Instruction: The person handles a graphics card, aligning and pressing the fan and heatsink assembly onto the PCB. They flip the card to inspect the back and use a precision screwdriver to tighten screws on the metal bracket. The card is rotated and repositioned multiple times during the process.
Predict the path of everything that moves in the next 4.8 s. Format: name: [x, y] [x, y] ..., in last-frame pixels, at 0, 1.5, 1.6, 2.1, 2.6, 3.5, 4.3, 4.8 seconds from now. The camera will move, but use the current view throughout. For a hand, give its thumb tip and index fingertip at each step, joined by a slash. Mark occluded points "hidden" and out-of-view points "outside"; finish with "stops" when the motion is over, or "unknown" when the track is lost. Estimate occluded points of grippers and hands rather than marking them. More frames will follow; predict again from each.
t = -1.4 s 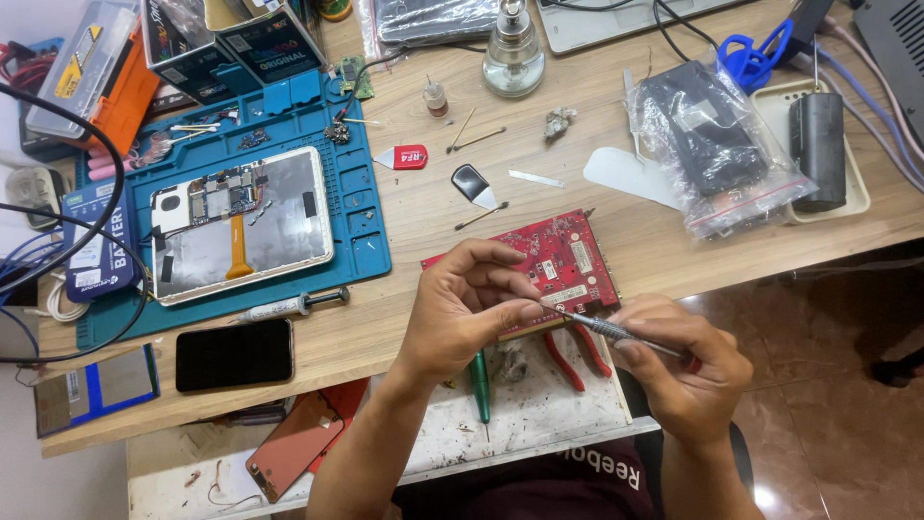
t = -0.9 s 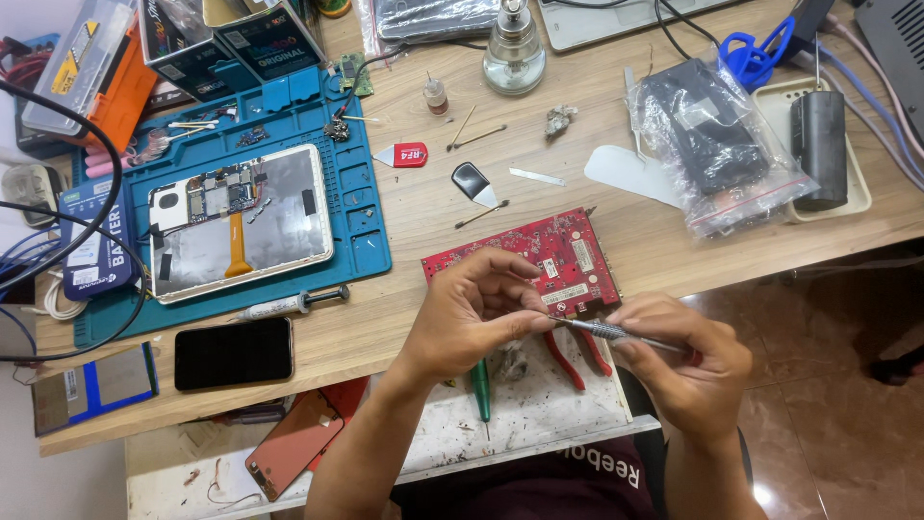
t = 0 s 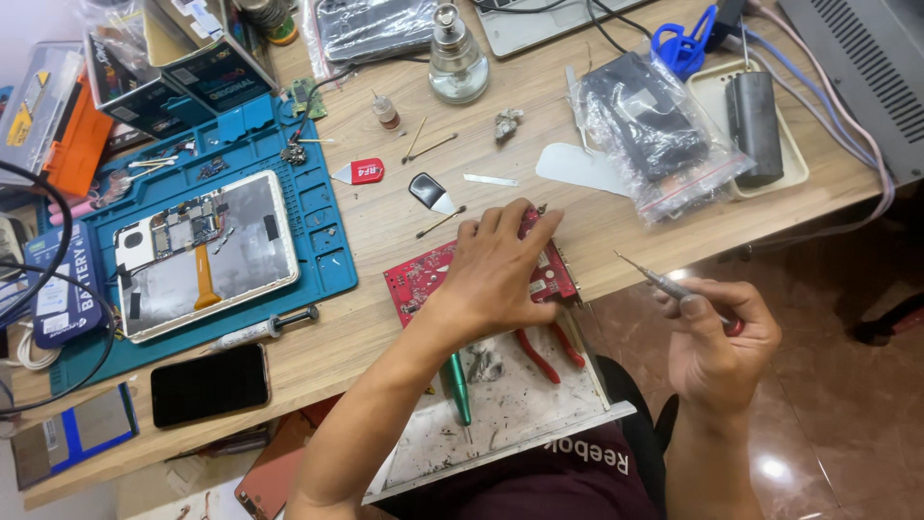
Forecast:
red graphics card with black cooler and orange fan: [481, 277] [324, 361] [327, 365] [361, 394] [405, 378] [431, 366] [410, 378] [403, 370]
silver precision screwdriver with red cap: [679, 293] [519, 331] [519, 320] [503, 356] [539, 321] [542, 251] [500, 237] [567, 367]
left hand: [555, 312]/[558, 213] [399, 409]/[258, 356] [410, 402]/[257, 372] [431, 449]/[283, 420] [444, 419]/[363, 433] [481, 469]/[410, 370] [433, 509]/[436, 328] [445, 490]/[418, 323]
right hand: [687, 298]/[691, 289] [533, 349]/[542, 321] [537, 337]/[541, 314] [527, 369]/[519, 351] [567, 340]/[553, 324] [574, 272]/[560, 262] [539, 268]/[528, 250] [570, 394]/[590, 358]

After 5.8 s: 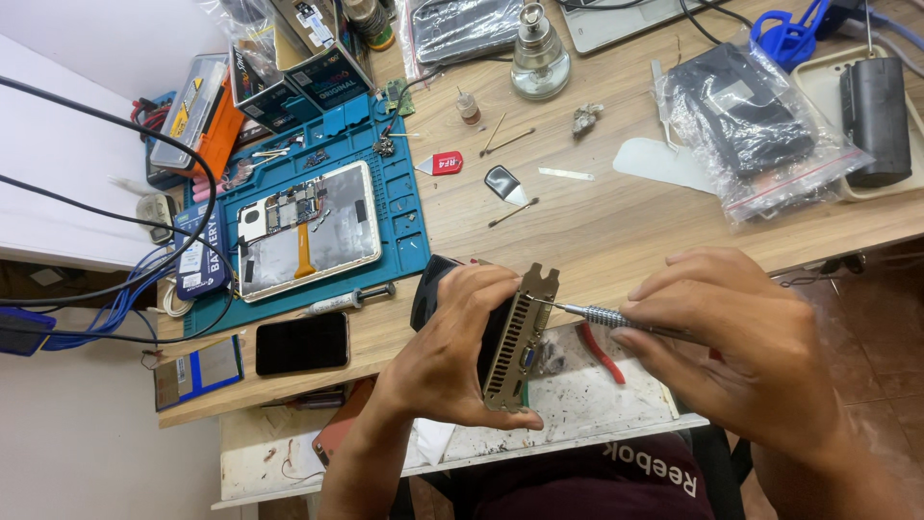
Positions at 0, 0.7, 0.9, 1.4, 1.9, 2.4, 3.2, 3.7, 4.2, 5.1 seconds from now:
red graphics card with black cooler and orange fan: [492, 328] [490, 329] [485, 318] [486, 301] stops
silver precision screwdriver with red cap: [627, 321] [615, 319] [609, 310] [645, 290] [647, 296] [645, 296] [648, 294] [647, 293] [646, 293] [661, 286]
left hand: [537, 435]/[522, 289] [544, 427]/[523, 286] [557, 411]/[534, 282] [568, 379]/[558, 270] [566, 362]/[574, 271] [566, 367]/[573, 272] [569, 367]/[574, 272] [569, 368]/[574, 273] [569, 367]/[574, 272] [569, 381]/[568, 262]
right hand: [611, 333]/[629, 323] [603, 332]/[625, 322] [597, 324]/[612, 322] [638, 292]/[643, 290] [640, 296]/[650, 284] [644, 289]/[649, 296] [637, 306]/[652, 286] [634, 304]/[647, 284] [636, 305]/[650, 286] [654, 288]/[660, 277]

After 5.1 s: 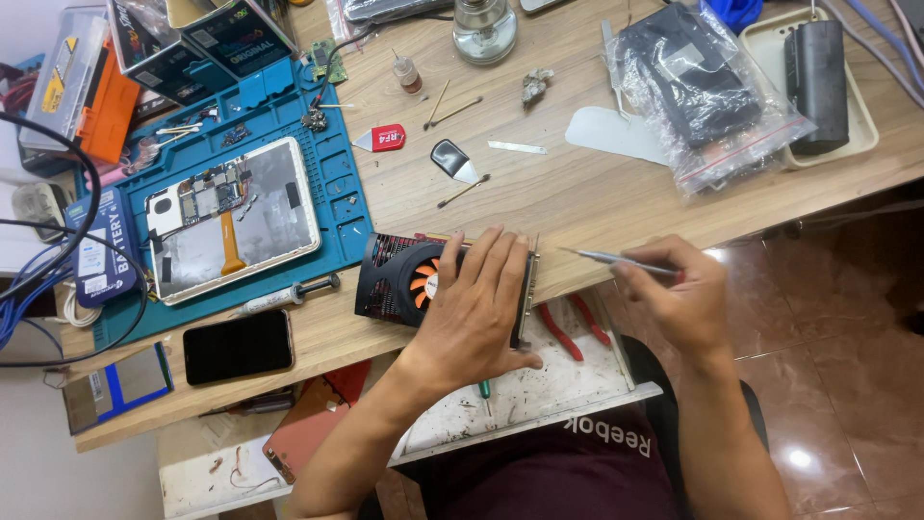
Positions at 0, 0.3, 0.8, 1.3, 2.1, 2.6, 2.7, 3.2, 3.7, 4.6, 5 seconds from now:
red graphics card with black cooler and orange fan: [446, 286] [446, 287] [461, 276] [461, 276] [461, 276] [461, 276] [461, 276] [461, 276] [463, 276] [425, 314] [428, 319]
silver precision screwdriver with red cap: [621, 261] [658, 268] [645, 276] [641, 276] [627, 333] [628, 330] [627, 329] [626, 330] [674, 312] [600, 397] [568, 398]
left hand: [531, 364]/[526, 242] [490, 349]/[499, 256] [402, 202]/[393, 184] [376, 161]/[376, 163] [547, 318]/[533, 268] [553, 324]/[545, 278] [552, 323]/[545, 277] [557, 357]/[533, 245] [539, 313]/[545, 227] [470, 384]/[400, 305] [477, 377]/[409, 309]
right hand: [614, 264]/[619, 252] [657, 267]/[666, 268] [644, 274]/[652, 275] [639, 275]/[645, 274] [624, 342]/[634, 328] [624, 334]/[637, 320] [626, 333]/[636, 320] [629, 337]/[637, 324] [673, 320]/[683, 309] [619, 441]/[609, 375] [564, 428]/[571, 379]

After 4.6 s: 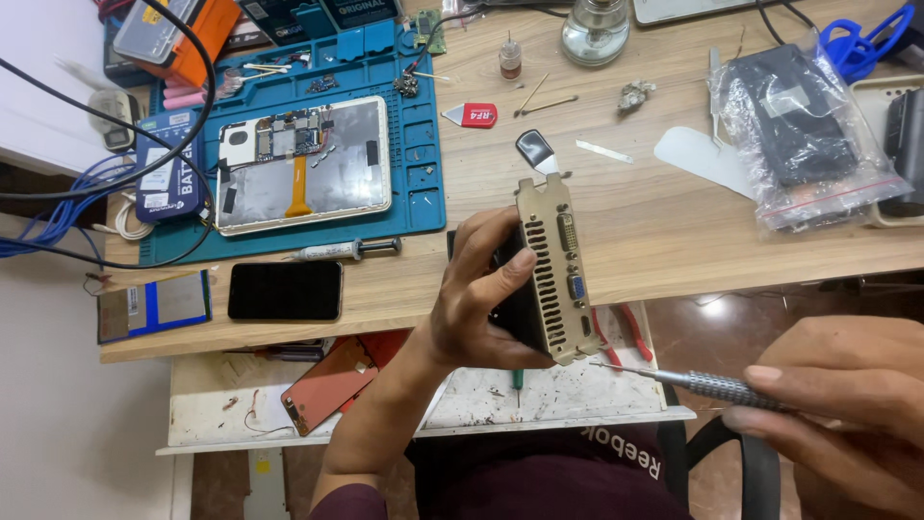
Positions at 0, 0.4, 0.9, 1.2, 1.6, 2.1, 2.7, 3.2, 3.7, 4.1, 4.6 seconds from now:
red graphics card with black cooler and orange fan: [531, 282] [536, 286] [542, 288] [542, 286] [540, 279] [511, 266] [514, 268] [515, 267] [513, 267] [509, 269] [506, 269]
silver precision screwdriver with red cap: [722, 387] [694, 382] [696, 379] [696, 382] [708, 375] [678, 310] [670, 314] [667, 315] stops
left hand: [565, 357]/[529, 264] [573, 352]/[538, 269] [583, 359]/[553, 268] [589, 354]/[566, 268] [600, 353]/[586, 258] [579, 313]/[600, 240] [568, 314]/[607, 245] [569, 312]/[610, 245] [570, 311]/[606, 244] stops
right hand: [730, 435]/[746, 365] [679, 411]/[707, 362] [671, 404]/[698, 361] [676, 412]/[700, 369] [679, 401]/[721, 363] [678, 308]/[685, 318] [662, 328]/[670, 302] [661, 325]/[667, 317] stops

